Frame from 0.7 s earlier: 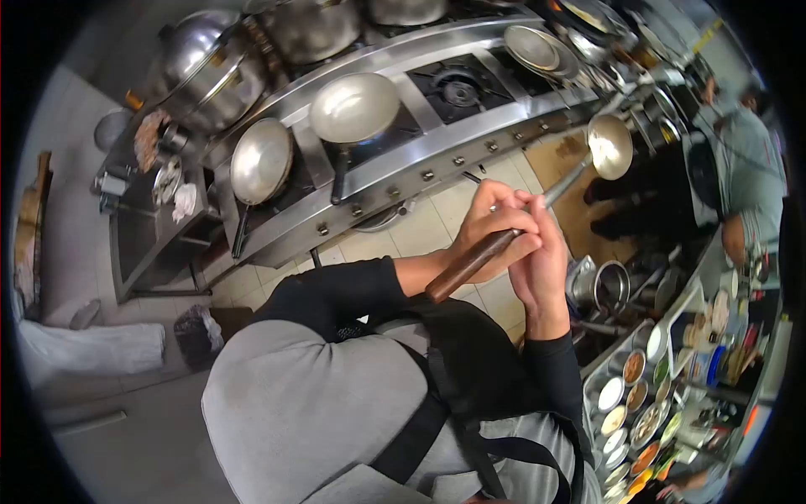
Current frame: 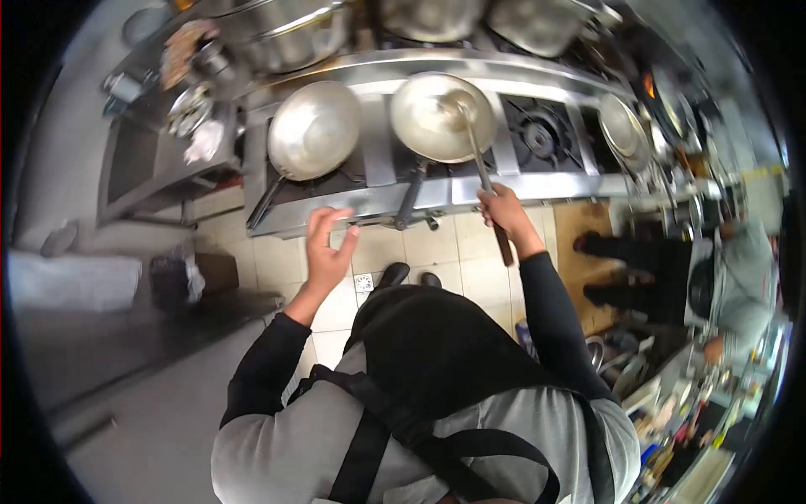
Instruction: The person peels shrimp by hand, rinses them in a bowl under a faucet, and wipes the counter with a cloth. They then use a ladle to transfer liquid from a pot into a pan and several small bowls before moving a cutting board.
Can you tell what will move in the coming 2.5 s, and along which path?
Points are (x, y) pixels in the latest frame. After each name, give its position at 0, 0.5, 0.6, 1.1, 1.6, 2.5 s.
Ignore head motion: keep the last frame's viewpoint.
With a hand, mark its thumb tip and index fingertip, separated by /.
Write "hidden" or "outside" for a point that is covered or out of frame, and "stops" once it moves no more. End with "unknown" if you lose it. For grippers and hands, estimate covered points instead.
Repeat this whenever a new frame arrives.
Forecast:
metal ladle with wooden handle: (484, 174) (492, 210) (492, 210) hidden hidden hidden
left hand: (354, 229)/(348, 214) (193, 451)/(186, 452) (257, 424)/(248, 420) (323, 491)/(312, 489) outside outside
right hand: (480, 193)/(480, 197) (498, 174)/(509, 144) (497, 189)/(495, 157) (331, 375)/(323, 370) (314, 347)/(312, 344) (319, 422)/(321, 416)

